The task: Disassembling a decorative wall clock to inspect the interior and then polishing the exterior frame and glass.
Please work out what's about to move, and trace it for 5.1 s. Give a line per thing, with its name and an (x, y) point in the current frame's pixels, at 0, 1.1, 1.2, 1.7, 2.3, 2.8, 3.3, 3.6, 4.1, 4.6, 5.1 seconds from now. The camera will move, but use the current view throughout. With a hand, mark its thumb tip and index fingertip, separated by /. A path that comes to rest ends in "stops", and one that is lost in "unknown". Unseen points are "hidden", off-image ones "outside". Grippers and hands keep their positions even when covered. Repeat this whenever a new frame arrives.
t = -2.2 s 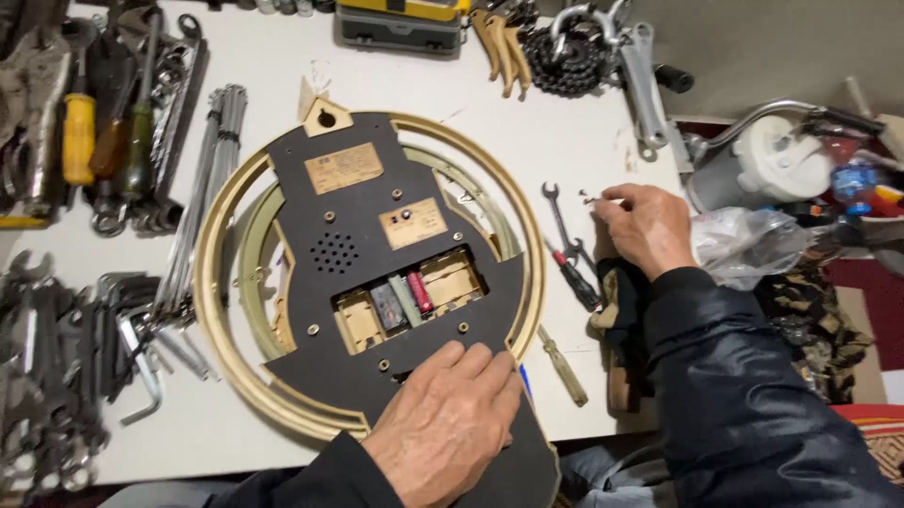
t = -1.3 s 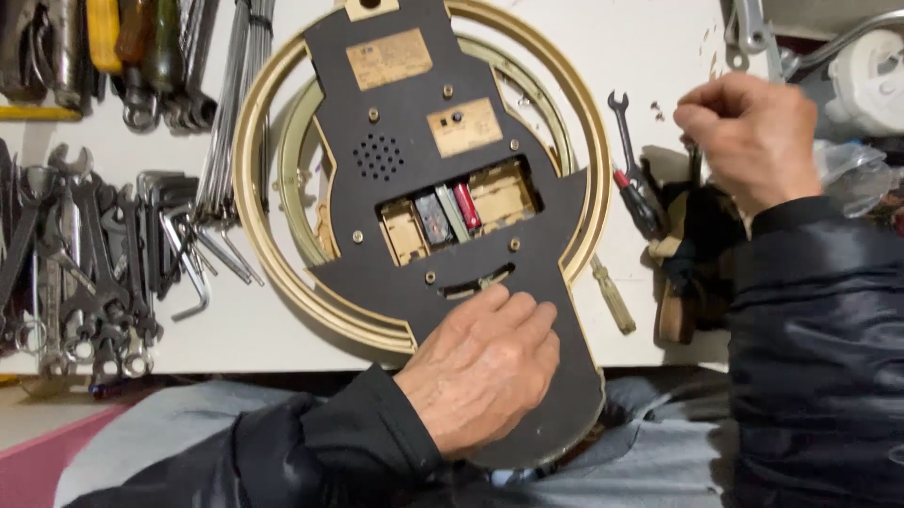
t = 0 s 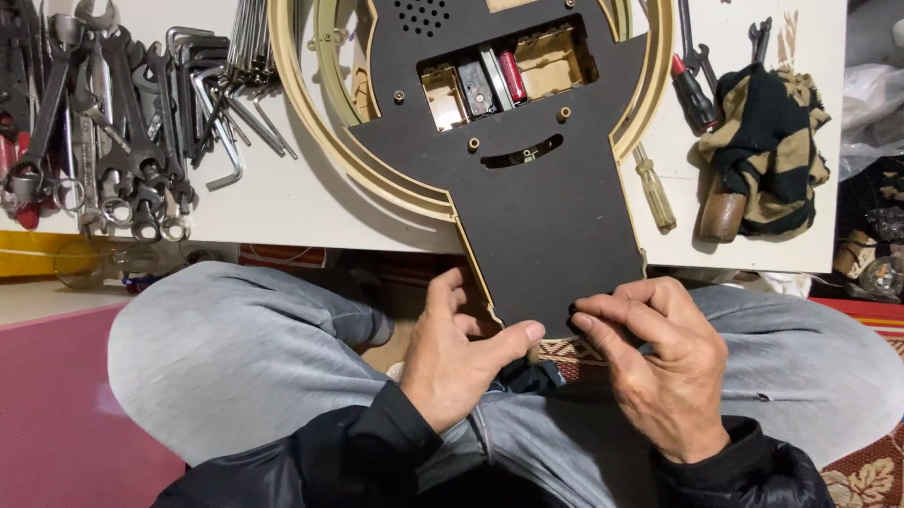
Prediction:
left hand: (528, 335)/(468, 273) (529, 317)/(496, 304) (529, 316)/(497, 303) (530, 316)/(499, 302) (530, 320)/(503, 300) (529, 322)/(504, 296) (528, 322)/(502, 298) (532, 322)/(502, 303) (529, 325)/(505, 301) (525, 322)/(503, 287) (477, 305)/(428, 262)
right hand: (585, 325)/(583, 307) (578, 327)/(577, 309) (578, 326)/(579, 312) (575, 314)/(584, 314) (579, 323)/(587, 308) (582, 315)/(587, 317) (572, 316)/(588, 318) (586, 319)/(586, 314) (587, 318)/(592, 325) (572, 313)/(589, 325) (578, 319)/(591, 313)

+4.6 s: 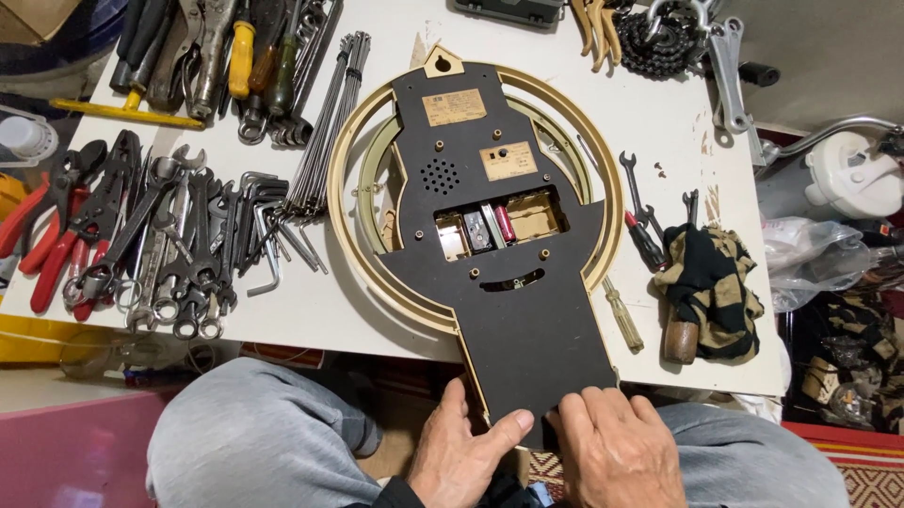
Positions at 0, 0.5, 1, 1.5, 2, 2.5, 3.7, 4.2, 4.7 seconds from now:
small metal screw: (662, 174) (662, 174) (662, 174) (668, 166) (684, 162) (499, 94) (397, 77) (404, 77) hidden
left hand: (516, 423)/(496, 389) (474, 405)/(430, 363) (425, 165)/(409, 139) (387, 121)/(372, 114) (395, 122)/(357, 98) (406, 129)/(369, 106) (403, 133)/(393, 105) (417, 138)/(413, 119) (417, 141)/(411, 120)
right hand: (557, 415)/(572, 427) (561, 421)/(573, 416) (688, 182)/(693, 181) (664, 171)/(673, 173) (690, 164)/(698, 169) (510, 102)/(500, 98) (398, 89)/(398, 78) (415, 83)/(413, 74) (408, 69)/(421, 74)

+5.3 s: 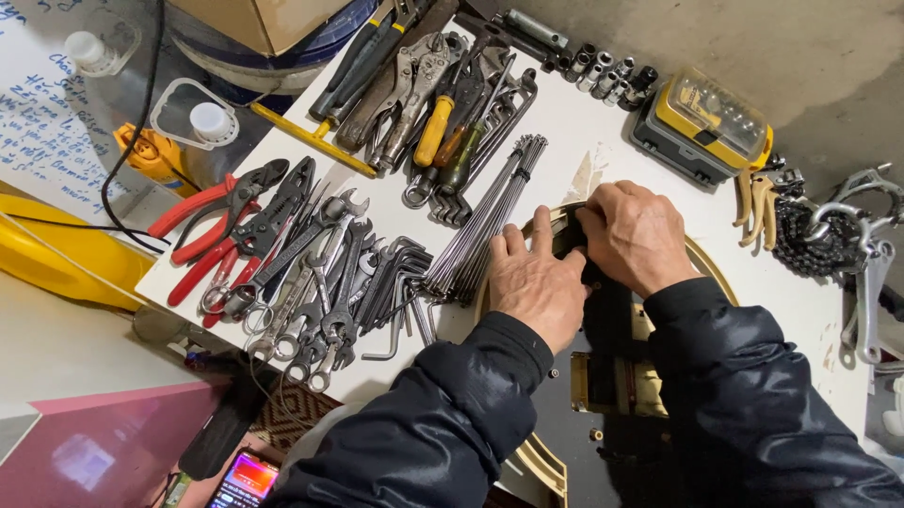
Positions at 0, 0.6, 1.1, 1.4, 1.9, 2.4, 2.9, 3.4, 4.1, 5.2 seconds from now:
small metal screw: (803, 374) (803, 374) (803, 374) (803, 374) (803, 374) (803, 374) (803, 374) (803, 374) (793, 374) (797, 318)
right hand: (592, 212)/(594, 213) (591, 212)/(597, 214) (595, 214)/(602, 216) (595, 213)/(595, 216) (593, 209)/(601, 217) (590, 211)/(597, 214) (747, 233)/(747, 235) (799, 379)/(803, 371) (794, 372)/(791, 371) (795, 320)/(794, 306)

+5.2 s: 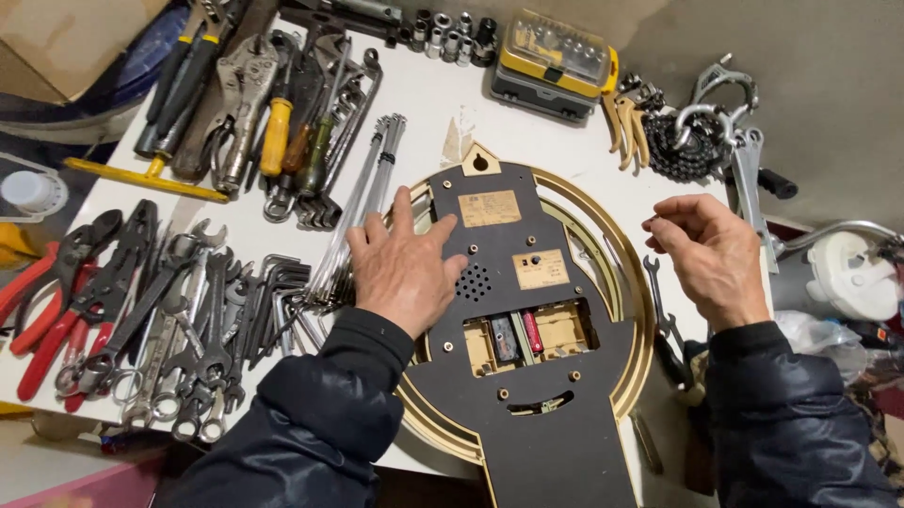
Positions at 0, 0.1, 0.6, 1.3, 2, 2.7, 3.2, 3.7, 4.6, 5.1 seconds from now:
small metal screw: (646, 224) (636, 218) (530, 180) (518, 178) (515, 176) (514, 174) (514, 173) hidden hidden hidden
right hand: (656, 226)/(654, 213) (646, 222)/(648, 207) (529, 190)/(533, 177) (525, 183)/(517, 171) (523, 184)/(518, 173) (528, 179)/(517, 174) (521, 178)/(525, 176) (526, 185)/(518, 175) (530, 177)/(527, 175) (529, 170)/(529, 174)

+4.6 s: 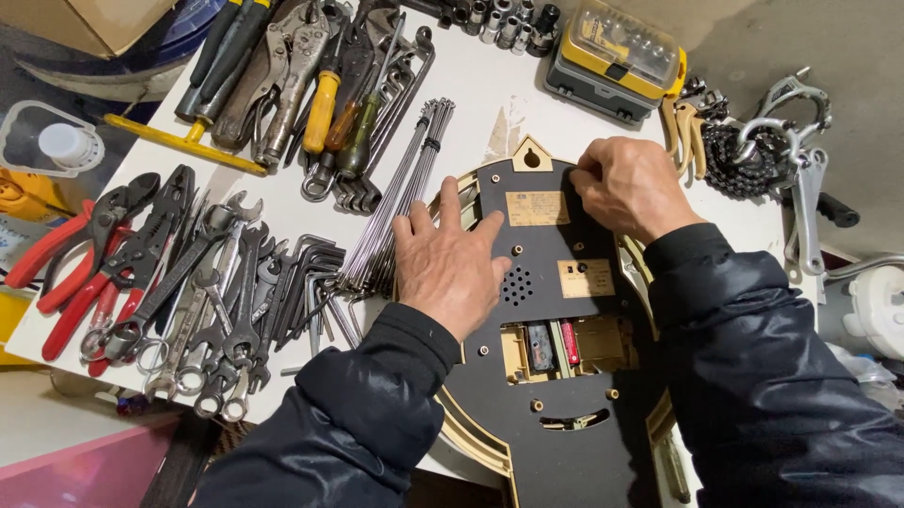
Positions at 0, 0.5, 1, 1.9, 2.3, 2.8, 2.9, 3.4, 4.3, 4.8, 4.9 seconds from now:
left hand: (501, 262)/(492, 218) (502, 261)/(492, 217) (502, 261)/(492, 218) (472, 254)/(495, 217) (474, 256)/(495, 219) (485, 249)/(495, 218) stops

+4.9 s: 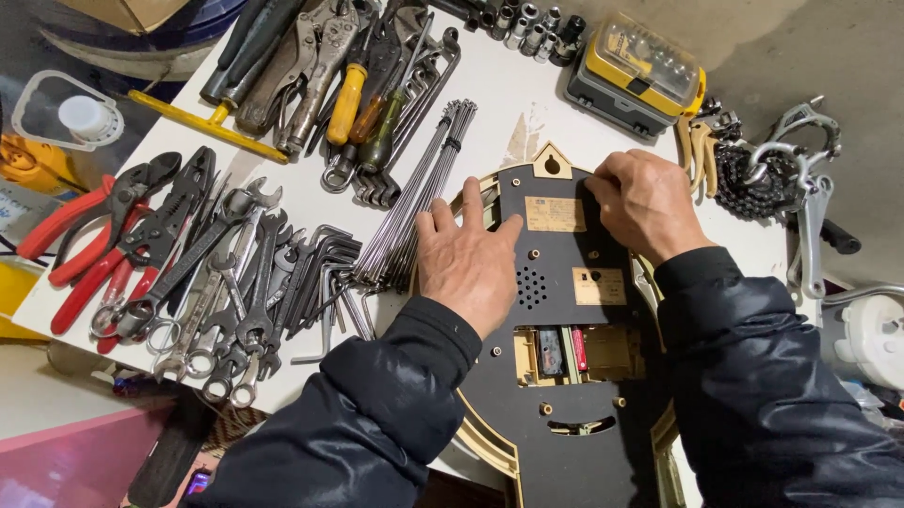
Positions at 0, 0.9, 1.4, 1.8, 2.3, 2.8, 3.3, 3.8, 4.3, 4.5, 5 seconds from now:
screwdriver with black and red handle: hidden hidden hidden hidden (714, 400) (714, 400) (701, 394) (731, 388) (702, 394) (699, 393) (705, 407)
left hand: (505, 252)/(513, 222) (507, 252)/(514, 222) (505, 252)/(513, 222) (505, 250)/(511, 220) (492, 259)/(511, 220) (490, 246)/(484, 209) (490, 234)/(475, 203) (479, 248)/(468, 222) (480, 259)/(468, 223) (476, 268)/(464, 226) (526, 352)/(478, 337)
right hand: (599, 184)/(599, 184) (593, 179)/(608, 186) (595, 178)/(605, 185) (587, 176)/(609, 187) (698, 243)/(712, 242) (738, 419)/(741, 405) (693, 413)/(709, 402) (732, 415)/(739, 395) (700, 410)/(713, 396) (691, 409)/(708, 395) (713, 419)/(732, 394)

